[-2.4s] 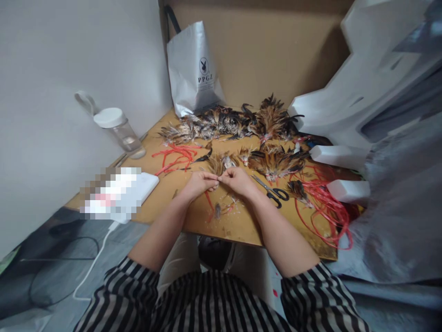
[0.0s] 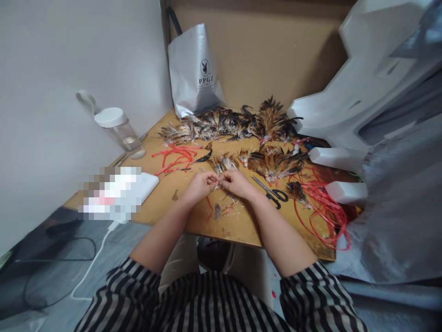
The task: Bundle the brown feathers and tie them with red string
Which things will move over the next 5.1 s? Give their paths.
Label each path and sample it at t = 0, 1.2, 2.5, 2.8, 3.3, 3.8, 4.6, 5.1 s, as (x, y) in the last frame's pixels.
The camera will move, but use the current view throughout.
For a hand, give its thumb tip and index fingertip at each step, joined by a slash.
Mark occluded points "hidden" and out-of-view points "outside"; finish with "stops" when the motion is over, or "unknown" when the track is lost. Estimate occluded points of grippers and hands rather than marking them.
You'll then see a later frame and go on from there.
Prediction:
left hand: (218, 185)/(220, 182) (213, 181)/(213, 183) (213, 185)/(214, 187) (213, 185)/(214, 187) (212, 186)/(214, 187) (214, 188)/(219, 182) (216, 183)/(213, 184) (213, 187)/(211, 189)
right hand: (221, 184)/(220, 185) (231, 176)/(230, 178) (225, 185)/(226, 186) stops

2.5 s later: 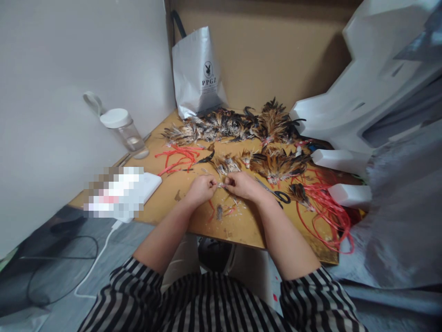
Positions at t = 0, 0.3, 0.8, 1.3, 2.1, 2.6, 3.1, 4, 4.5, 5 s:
small brown feather bundle: (223, 184) (222, 183) (223, 184) (223, 184) (225, 184) (224, 184) (224, 184) (224, 172) (224, 163) (235, 159)
left hand: (215, 186)/(216, 188) (215, 186)/(216, 188) (215, 186)/(216, 188) (217, 188)/(221, 183) (218, 184)/(216, 185) (216, 188)/(213, 190) (215, 187)/(212, 189) (219, 182)/(216, 181) (215, 175)/(214, 170) (235, 170)/(232, 168)
right hand: (228, 186)/(228, 187) (228, 186)/(227, 188) (230, 188)/(227, 189) (231, 189)/(229, 190) (230, 188)/(229, 190) (230, 188)/(229, 189) (230, 188)/(229, 189) (232, 173)/(231, 173) (229, 169)/(229, 170) (237, 164)/(239, 166)

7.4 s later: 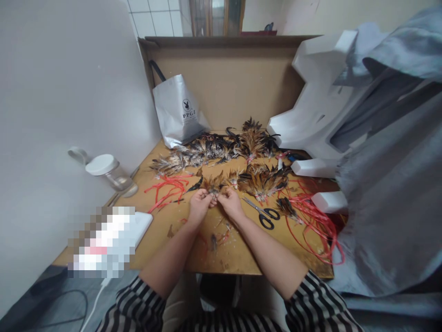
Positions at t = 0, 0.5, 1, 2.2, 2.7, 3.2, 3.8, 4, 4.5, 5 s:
small brown feather bundle: (213, 189) (215, 188) (216, 186) (213, 185) (214, 185) (234, 178) stops
left hand: (215, 193)/(210, 195) (217, 195)/(212, 195) (218, 197)/(215, 195) (215, 194)/(212, 194) (213, 193)/(209, 195) (208, 188)/(205, 186) (207, 188)/(205, 186) (205, 188)/(204, 185) (203, 187)/(203, 187) (211, 192)/(212, 190)
right hand: (217, 195)/(221, 196) (216, 194)/(220, 195) (217, 193)/(221, 196) (216, 192)/(218, 195) (216, 193)/(219, 197) (236, 182)/(237, 186) (242, 184)/(241, 187) (242, 180)/(241, 178) (223, 191)/(222, 191) (219, 191)/(219, 193)

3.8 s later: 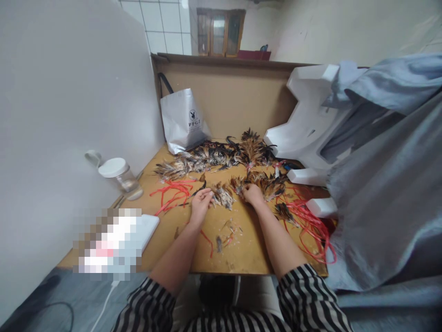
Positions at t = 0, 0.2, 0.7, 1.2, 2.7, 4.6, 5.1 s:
bunch of brown and grey feathers: hidden hidden (223, 195) (220, 194) (207, 190) (212, 195) (218, 195)
left hand: (213, 193)/(210, 190) (212, 192)/(209, 190) (209, 192)/(208, 191) (217, 197)/(217, 194) (210, 194)/(207, 193) (214, 197)/(211, 196) (219, 199)/(218, 200)
right hand: (244, 189)/(243, 192) (245, 185)/(243, 184) (226, 196)/(226, 196) (223, 195)/(223, 198) (226, 198)/(225, 195) unknown

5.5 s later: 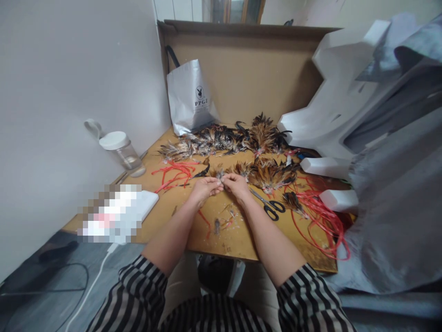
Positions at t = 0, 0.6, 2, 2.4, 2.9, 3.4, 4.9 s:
bunch of brown and grey feathers: (220, 176) (221, 178) (218, 175) (220, 176) (221, 175) (215, 173) (203, 168)
left hand: (222, 184)/(220, 183) (222, 183)/(219, 183) (220, 181)/(219, 180) (222, 183)/(221, 182) (223, 185)/(223, 186) (218, 180)/(218, 181) (209, 173)/(208, 173)
right hand: (221, 179)/(222, 180) (220, 185)/(221, 185) (221, 176)/(221, 178) (221, 177)/(224, 181) (220, 178)/(224, 182) (217, 181)/(218, 177) (219, 189)/(219, 192)

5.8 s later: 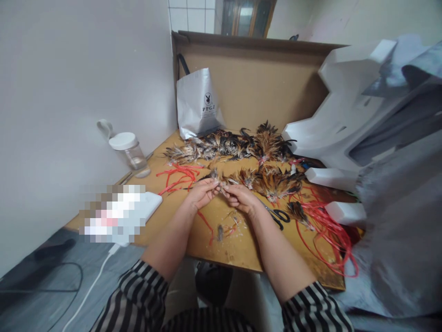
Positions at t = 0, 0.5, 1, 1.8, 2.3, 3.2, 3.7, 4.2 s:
bunch of brown and grey feathers: (215, 177) (217, 179) (222, 182) (223, 181) (224, 181) (222, 180) (217, 178) (220, 180)
left hand: (219, 184)/(219, 183) (219, 184)/(219, 183) (223, 188)/(224, 188) (224, 189)/(224, 189) (225, 191)/(225, 192) (225, 189)/(224, 191) (219, 183)/(219, 184) (223, 187)/(224, 187)
right hand: (225, 187)/(225, 193) (225, 186)/(224, 188) (224, 184)/(224, 184) (226, 183)/(227, 185) (225, 185)/(228, 189) (227, 182)/(227, 185) (227, 189)/(229, 194) (232, 181)/(233, 186)

